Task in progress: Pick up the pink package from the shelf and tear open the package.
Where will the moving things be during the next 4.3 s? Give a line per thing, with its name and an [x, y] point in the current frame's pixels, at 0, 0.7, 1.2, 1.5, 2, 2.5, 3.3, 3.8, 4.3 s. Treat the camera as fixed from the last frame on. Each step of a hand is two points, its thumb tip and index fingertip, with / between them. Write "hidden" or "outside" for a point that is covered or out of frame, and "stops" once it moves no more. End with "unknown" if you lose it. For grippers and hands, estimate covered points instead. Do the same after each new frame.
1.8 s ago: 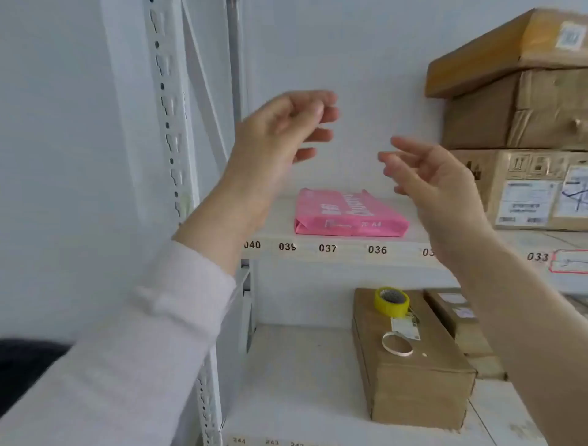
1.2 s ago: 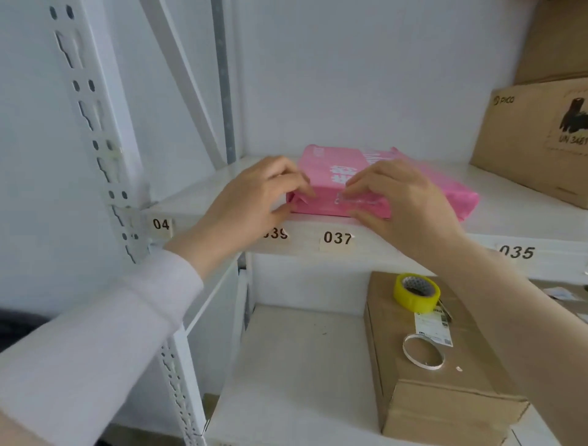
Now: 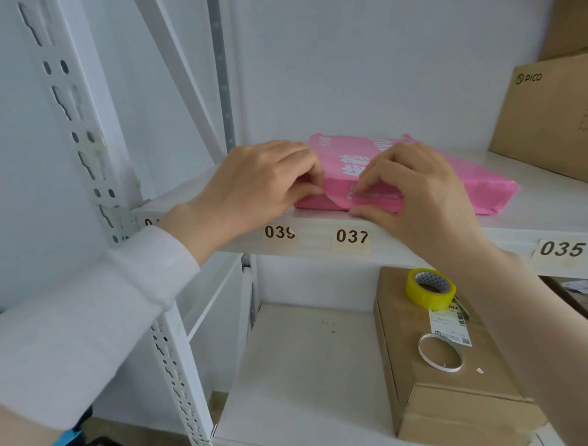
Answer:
left hand: [319, 178]/[310, 179] [336, 189]/[326, 173] [325, 189]/[326, 175] [336, 192]/[324, 175] [336, 192]/[341, 178] [365, 185]/[344, 182] [361, 175]/[347, 177] [376, 183]/[359, 179] [377, 179]/[362, 176]
right hand: [345, 209]/[358, 191] [348, 185]/[359, 186] [325, 189]/[342, 181] [326, 178]/[337, 181] [370, 189]/[379, 188] [368, 194]/[373, 192] [380, 196]/[389, 192] [382, 183]/[389, 182] [384, 181]/[390, 177]

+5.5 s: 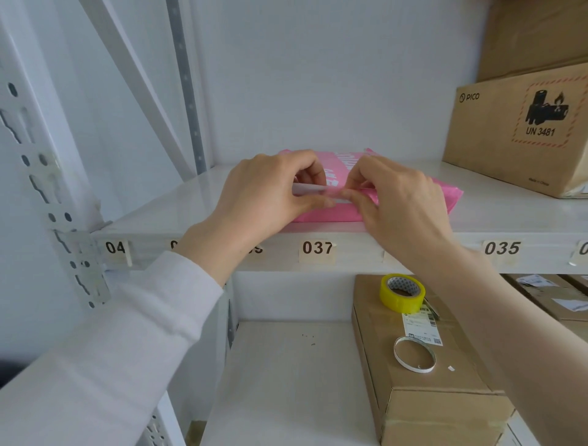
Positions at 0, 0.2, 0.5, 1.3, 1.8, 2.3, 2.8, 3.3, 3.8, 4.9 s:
pink paper package: [345, 184] [345, 185] [344, 185] [356, 185] [363, 185] [358, 185] [354, 185] [354, 186] [352, 186] [373, 187]
left hand: [341, 199]/[322, 183] [333, 196]/[317, 174] [332, 200]/[318, 178] [373, 203]/[361, 193] [378, 185]/[360, 186] [399, 183]/[379, 179] [439, 191]/[420, 168] [426, 185]/[407, 183] [427, 188]/[408, 184] [365, 213]/[368, 188]
right hand: [335, 184]/[351, 185] [341, 184]/[354, 187] [342, 185]/[355, 186] [369, 194]/[371, 190] [398, 197]/[397, 196] [421, 192]/[428, 185] [425, 180]/[430, 172] [435, 193]/[442, 191] [447, 201]/[455, 198] [459, 217]/[433, 199]

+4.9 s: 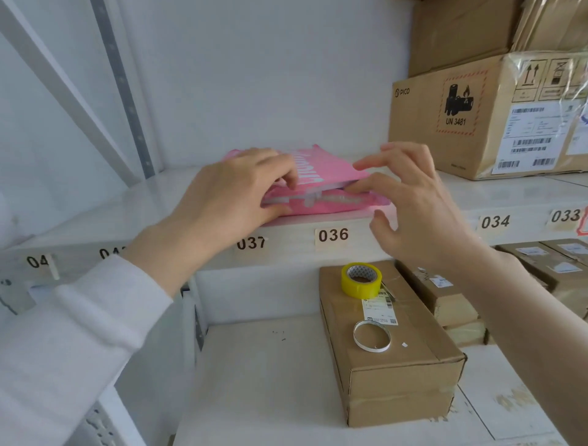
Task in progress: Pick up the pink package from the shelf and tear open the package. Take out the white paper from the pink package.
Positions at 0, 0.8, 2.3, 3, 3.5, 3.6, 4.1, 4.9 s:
pink paper package: [299, 181] [283, 181] [270, 184] [269, 186] [276, 182] [278, 182] [280, 179] [285, 179]
left hand: [293, 207]/[293, 182] [274, 192]/[266, 184] [226, 204]/[205, 194] [186, 201]/[188, 200] [238, 220]/[243, 191] [243, 221]/[247, 190] [251, 204]/[251, 183] [287, 206]/[286, 200]
right hand: [376, 204]/[355, 188] [288, 176]/[295, 167] [243, 201]/[254, 195] [244, 217]/[258, 215] [317, 183]/[322, 180] [312, 188]/[318, 184] [308, 194]/[304, 178] [328, 170]/[316, 166]

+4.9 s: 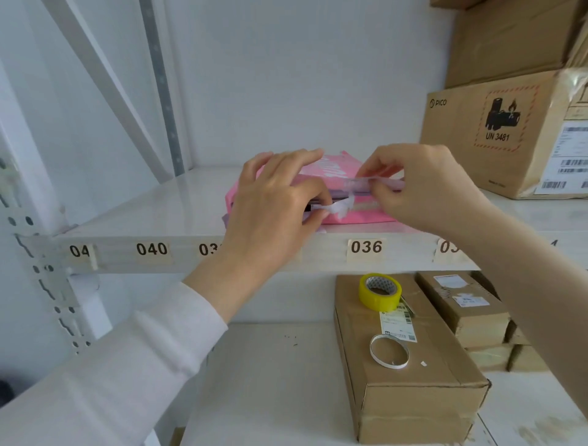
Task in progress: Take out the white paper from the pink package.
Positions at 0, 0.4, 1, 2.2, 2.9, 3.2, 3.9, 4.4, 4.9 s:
white paper sheets: hidden hidden hidden [324, 193] [319, 188] [335, 208] [333, 256] [379, 417] outside
left hand: [322, 213]/[321, 208] [328, 216]/[327, 217] [346, 214]/[338, 215] [290, 194]/[288, 184] [287, 205]/[293, 190] [293, 209]/[293, 211] [294, 321]/[287, 298] [276, 412]/[316, 423] outside
right hand: [367, 181]/[354, 176] [341, 192]/[348, 189] [352, 198]/[348, 199] [351, 189]/[354, 188] [354, 170]/[357, 180] [373, 204]/[381, 211] [398, 266]/[383, 262] outside outside

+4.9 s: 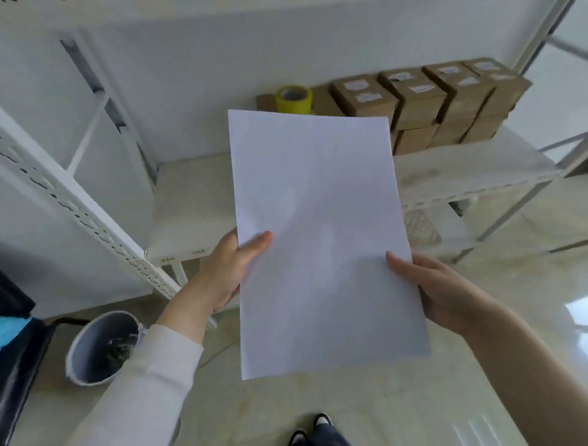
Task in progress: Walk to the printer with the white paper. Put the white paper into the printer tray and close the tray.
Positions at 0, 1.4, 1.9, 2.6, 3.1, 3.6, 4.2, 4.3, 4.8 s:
white paper sheets: [323, 241] outside outside outside outside outside outside outside outside
left hand: [274, 230]/[280, 223] outside outside outside outside outside outside outside outside
right hand: [383, 255]/[363, 262] outside outside outside outside outside outside outside outside

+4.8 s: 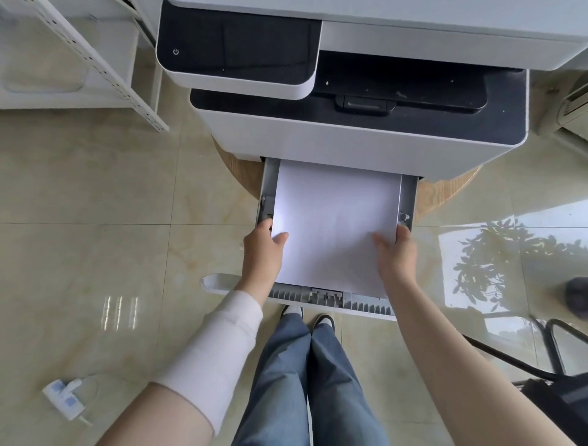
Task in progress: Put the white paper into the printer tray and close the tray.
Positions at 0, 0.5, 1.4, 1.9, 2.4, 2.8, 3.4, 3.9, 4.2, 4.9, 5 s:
left hand: [282, 230]/[269, 230] [279, 275]/[212, 274] [327, 282]/[305, 297] [330, 290]/[312, 301] [279, 268]/[244, 300] [277, 265]/[255, 255] [276, 261]/[248, 237] [268, 236]/[267, 225] [268, 236]/[265, 223] [256, 289]/[240, 281] [257, 275]/[241, 265]
right hand: [378, 233]/[382, 231] [385, 289]/[450, 301] [328, 283]/[329, 305] [323, 295]/[326, 300] [334, 276]/[334, 291] [351, 281]/[351, 307] [381, 284]/[408, 263] [403, 255]/[401, 245] [404, 255]/[403, 244] [390, 309]/[413, 287] [389, 295]/[418, 272]

